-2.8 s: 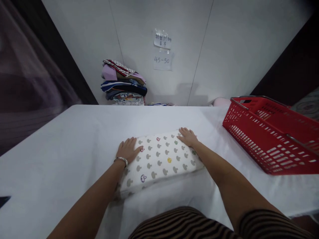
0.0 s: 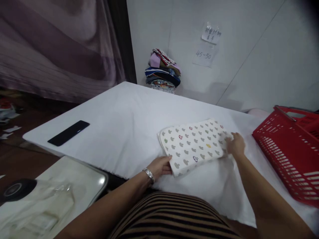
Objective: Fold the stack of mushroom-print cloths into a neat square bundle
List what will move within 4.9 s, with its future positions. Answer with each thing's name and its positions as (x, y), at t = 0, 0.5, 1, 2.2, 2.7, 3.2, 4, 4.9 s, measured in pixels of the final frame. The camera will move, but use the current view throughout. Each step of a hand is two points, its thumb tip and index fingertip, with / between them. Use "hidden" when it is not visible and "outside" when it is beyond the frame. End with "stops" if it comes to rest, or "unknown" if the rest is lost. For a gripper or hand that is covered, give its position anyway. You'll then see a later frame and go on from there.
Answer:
left hand: (174, 157)/(174, 159) (170, 159)/(172, 156) (167, 155)/(166, 156) (168, 155)/(167, 154) (165, 152)/(164, 154) (166, 152)/(164, 157) (167, 149)/(164, 154) (167, 149)/(164, 154)
right hand: (224, 138)/(228, 134) (165, 160)/(166, 152) (170, 156)/(169, 152) (168, 155)/(168, 154) (172, 153)/(169, 152) (172, 153)/(169, 152) (170, 152)/(169, 154) (170, 153)/(168, 155)

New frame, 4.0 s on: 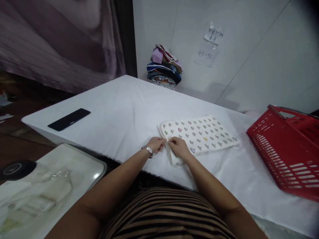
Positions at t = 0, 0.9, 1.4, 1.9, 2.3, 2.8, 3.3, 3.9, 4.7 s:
left hand: (166, 140)/(163, 144) (167, 139)/(163, 144) (167, 139)/(164, 145) (171, 151)/(167, 156) (173, 161)/(172, 160) (176, 164)/(174, 164) (175, 163)/(170, 165) (177, 165)/(171, 169) (167, 141)/(166, 141)
right hand: (169, 142)/(168, 144) (169, 143)/(167, 145) (175, 155)/(174, 153) (177, 159)/(176, 160) (178, 159)/(177, 160) (179, 160)/(175, 160) (196, 153)/(196, 145) (189, 151)/(188, 142) (168, 135)/(166, 127)

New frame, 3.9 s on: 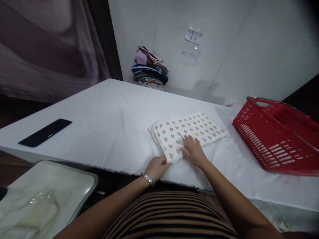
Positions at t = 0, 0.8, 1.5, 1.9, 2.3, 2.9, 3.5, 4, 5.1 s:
stack of white mushroom-print cloths: (186, 133) (185, 133) (182, 137) (181, 137) (180, 137) stops
left hand: (171, 164)/(165, 169) (158, 142)/(158, 142) (161, 134)/(158, 126) (157, 127)/(155, 123) (158, 123)/(156, 122) (162, 119)/(160, 121) stops
right hand: (181, 149)/(180, 140) (160, 136)/(157, 128) (183, 121)/(185, 116) (200, 115)/(200, 113) (198, 113)/(200, 113) (197, 111)/(200, 111) (198, 112)/(200, 113) (194, 113)/(191, 111) (190, 114)/(189, 115)

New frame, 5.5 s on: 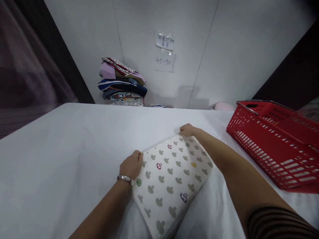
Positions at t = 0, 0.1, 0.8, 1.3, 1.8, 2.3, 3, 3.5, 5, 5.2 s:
stack of white mushroom-print cloths: (173, 172) (173, 173) (175, 172) (175, 173) (176, 169) (177, 171) (177, 173) (177, 173) (182, 181) (182, 177)
left hand: (141, 154)/(141, 157) (141, 154)/(140, 158) (155, 164)/(153, 153) (156, 164)/(154, 153) (160, 167)/(156, 154) (161, 171)/(157, 157) (162, 173)/(158, 158) (162, 172)/(158, 157) (140, 169)/(135, 161) (140, 166)/(135, 165)
right hand: (180, 134)/(181, 134) (178, 133)/(180, 134) (191, 127)/(192, 125) (196, 131)/(199, 132) (213, 142)/(215, 144) (213, 141)/(215, 142) (188, 137)/(189, 131) (180, 151)/(181, 142) outside/(157, 223) outside/(155, 225)

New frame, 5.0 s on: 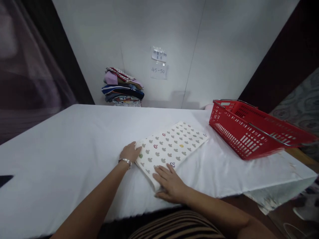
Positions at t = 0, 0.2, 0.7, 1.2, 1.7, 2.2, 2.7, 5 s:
stack of white mushroom-print cloths: (170, 150) (170, 148) (164, 148) (154, 149) (155, 148) (156, 148) (156, 151) (169, 138)
right hand: (156, 196)/(153, 174) (157, 193)/(152, 174) (143, 189)/(140, 179) (193, 139)/(191, 136) (191, 136)/(195, 139) (191, 139)/(196, 142) (182, 128)/(184, 129) (177, 143)/(177, 132)

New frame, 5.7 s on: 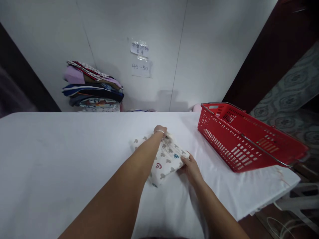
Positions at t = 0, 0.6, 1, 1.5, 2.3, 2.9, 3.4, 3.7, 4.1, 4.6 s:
stack of white mushroom-print cloths: (162, 157) (162, 155) (161, 155) (159, 152) (158, 156) (145, 168) (146, 164) (145, 164) (142, 164) (143, 168)
left hand: (171, 135)/(167, 132) (170, 127)/(167, 131) (167, 146)/(166, 144) (172, 162)/(172, 160) (146, 163)/(140, 155) (120, 194)/(113, 173) (121, 183)/(118, 167) (116, 183)/(117, 168) (108, 187)/(111, 173) (115, 186)/(112, 171)
right hand: (182, 157)/(184, 151) (185, 156)/(185, 153) (183, 152)/(184, 151) (182, 151)/(183, 150) (178, 161)/(179, 164) (172, 172)/(172, 179) (174, 145)/(173, 148) (168, 148)/(167, 147) (168, 148)/(167, 147) (147, 167)/(148, 154)

